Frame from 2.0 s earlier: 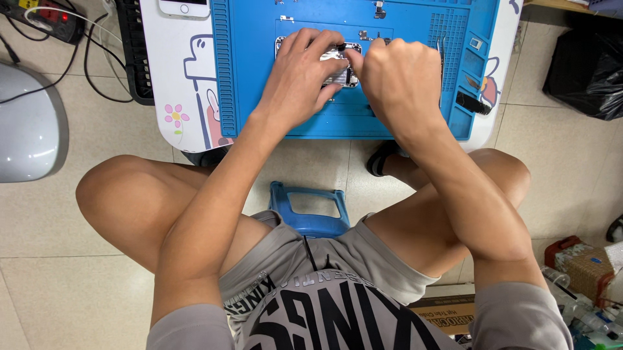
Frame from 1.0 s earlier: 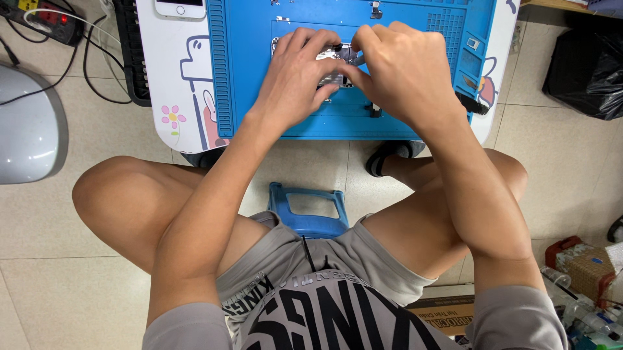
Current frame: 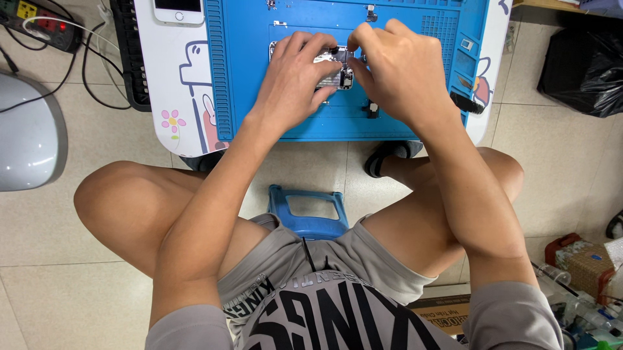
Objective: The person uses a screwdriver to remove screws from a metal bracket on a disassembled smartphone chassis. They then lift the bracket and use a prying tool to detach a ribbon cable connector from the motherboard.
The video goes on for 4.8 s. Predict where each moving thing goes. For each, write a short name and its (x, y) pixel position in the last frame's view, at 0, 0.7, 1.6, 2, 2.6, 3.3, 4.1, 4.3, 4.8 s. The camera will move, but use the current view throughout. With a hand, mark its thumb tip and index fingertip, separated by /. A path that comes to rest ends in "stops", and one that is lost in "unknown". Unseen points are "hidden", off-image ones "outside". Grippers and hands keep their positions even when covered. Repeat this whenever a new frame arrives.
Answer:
light blue precision screwdriver: (357, 55) (348, 55) (360, 58) (368, 55) (349, 99) (316, 112) (318, 110) (323, 110) (333, 104)
left hand: (334, 89)/(337, 70) (332, 88)/(337, 70) (334, 91)/(336, 70) (332, 91)/(337, 68) (296, 74)/(296, 66) (287, 95)/(282, 84) (289, 100)/(281, 82) stops
right hand: (348, 54)/(361, 44) (345, 58)/(353, 44) (347, 53)/(361, 39) (365, 59)/(362, 43) (348, 101)/(348, 94) (311, 115)/(310, 107) (313, 109)/(313, 106) (319, 108)/(319, 106) (330, 101)/(330, 99)

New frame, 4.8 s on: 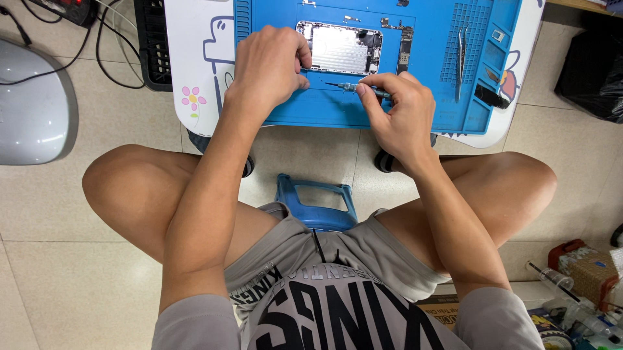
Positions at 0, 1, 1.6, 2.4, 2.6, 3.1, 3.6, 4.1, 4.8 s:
light blue precision screwdriver: (362, 89) (372, 84) (377, 86) (374, 87) (375, 87) (412, 69) (488, 37) (503, 33) (501, 36)
left hand: (313, 85)/(307, 66) (276, 80)/(276, 82) (268, 77)/(273, 76) (288, 79)/(285, 70) (290, 80)/(283, 75) (306, 66)/(308, 74) (361, 25)/(365, 20) outside outside
right hand: (360, 86)/(359, 85) (368, 81)/(367, 79) (370, 82)/(372, 78) (369, 83)/(372, 80) (369, 83)/(371, 81) (409, 64)/(405, 65) (491, 30)/(484, 29) (510, 27)/(500, 27) (500, 27)/(504, 25)

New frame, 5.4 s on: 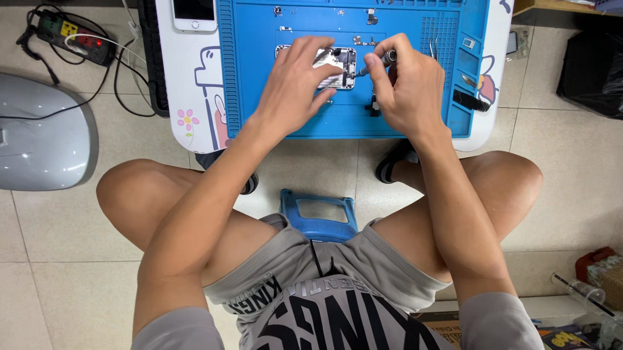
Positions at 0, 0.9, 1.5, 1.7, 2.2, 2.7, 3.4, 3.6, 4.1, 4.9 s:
light blue precision screwdriver: (378, 63) (366, 73) (366, 78) (360, 82) stops
left hand: (333, 92)/(337, 71) (333, 87)/(342, 69) (333, 78)/(342, 71) (325, 76)/(343, 69) stops
right hand: (368, 56)/(376, 60) (354, 68)/(364, 71) (362, 72)/(365, 62) (356, 59)/(392, 77) (355, 83)/(378, 71) (346, 76)/(359, 69) (362, 81)/(356, 69) (358, 77)/(359, 65) (359, 88)/(356, 71) (361, 84)/(355, 71)

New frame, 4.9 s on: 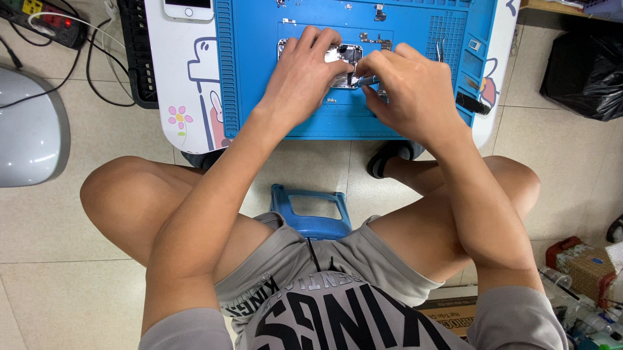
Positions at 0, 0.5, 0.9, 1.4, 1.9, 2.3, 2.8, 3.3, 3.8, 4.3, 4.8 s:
light blue precision screwdriver: (368, 81) (376, 77) (383, 93) (338, 113) (336, 113) (336, 116) (351, 109) (385, 92) (410, 77) stops
left hand: (334, 72)/(350, 66) (329, 74)/(348, 67) (320, 73)/(326, 69) (300, 91)/(296, 86) (305, 93)/(297, 84) (307, 96)/(298, 87) (306, 101)/(298, 87) (322, 80)/(318, 77) (356, 74)/(351, 58) (346, 73)/(351, 62) (343, 78)/(337, 73)
right hand: (370, 85)/(366, 72) (370, 77)/(372, 68) (368, 86)/(372, 87) (330, 117)/(330, 108) (329, 119)/(329, 108) (327, 120)/(327, 110) (344, 113)/(342, 106) (378, 91)/(379, 85) (405, 76)/(407, 70) stops

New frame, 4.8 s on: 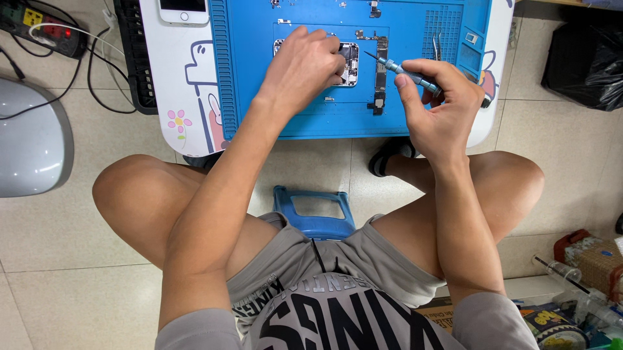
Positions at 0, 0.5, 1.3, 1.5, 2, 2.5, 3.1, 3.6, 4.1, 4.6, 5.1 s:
light blue precision screwdriver: (405, 73) (418, 65) (358, 65) (353, 63) hidden hidden hidden (351, 50) (385, 59) (378, 62) (374, 67)
small metal bracket: (346, 73) (346, 71) (323, 65) (324, 57) (294, 99) (297, 97) (295, 98) (299, 100) hidden hidden hidden
left hand: (340, 77)/(334, 72) (348, 75)/(341, 73) (318, 70)/(317, 76) (311, 76)/(310, 68) (277, 74)/(278, 61) (283, 75)/(281, 70) (292, 75)/(284, 70) (302, 73)/(296, 65) (339, 90)/(334, 80) (343, 85)/(341, 79) (341, 77)/(340, 83)
right hand: (402, 73)/(404, 68) (412, 61)/(414, 56) (327, 61)/(330, 62) (325, 62)/(329, 63) (308, 96)/(301, 92) (312, 96)/(312, 88) (307, 98)/(309, 91) (340, 51)/(346, 59) (373, 52)/(380, 56) (365, 58)/(373, 59) (370, 60)/(369, 53)

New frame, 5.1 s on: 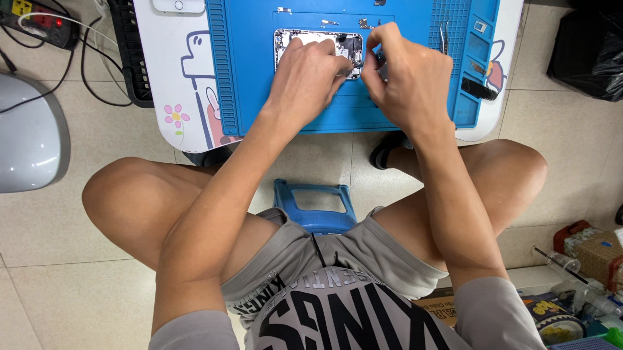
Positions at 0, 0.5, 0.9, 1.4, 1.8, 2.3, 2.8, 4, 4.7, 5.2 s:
light blue precision screwdriver: (379, 59) (379, 58) (379, 56) (379, 54) (378, 58) (372, 60) (377, 59) (390, 63) stops
left hand: (343, 70)/(343, 76) (340, 72)/(342, 70) (342, 73)/(341, 72) (339, 73)/(345, 69) (340, 70)/(342, 75) (341, 71)/(343, 73) (338, 69)/(338, 84) (339, 71)/(336, 74) (257, 93)/(266, 109) (254, 92)/(266, 105)
right hand: (374, 52)/(374, 45) (360, 52)/(359, 36) (362, 53)/(363, 36) (367, 49)/(368, 26) (363, 54)/(373, 37) (382, 70)/(365, 46) (370, 62)/(371, 46) (378, 66)/(390, 57) (374, 69)/(384, 61) (376, 72)/(386, 60)

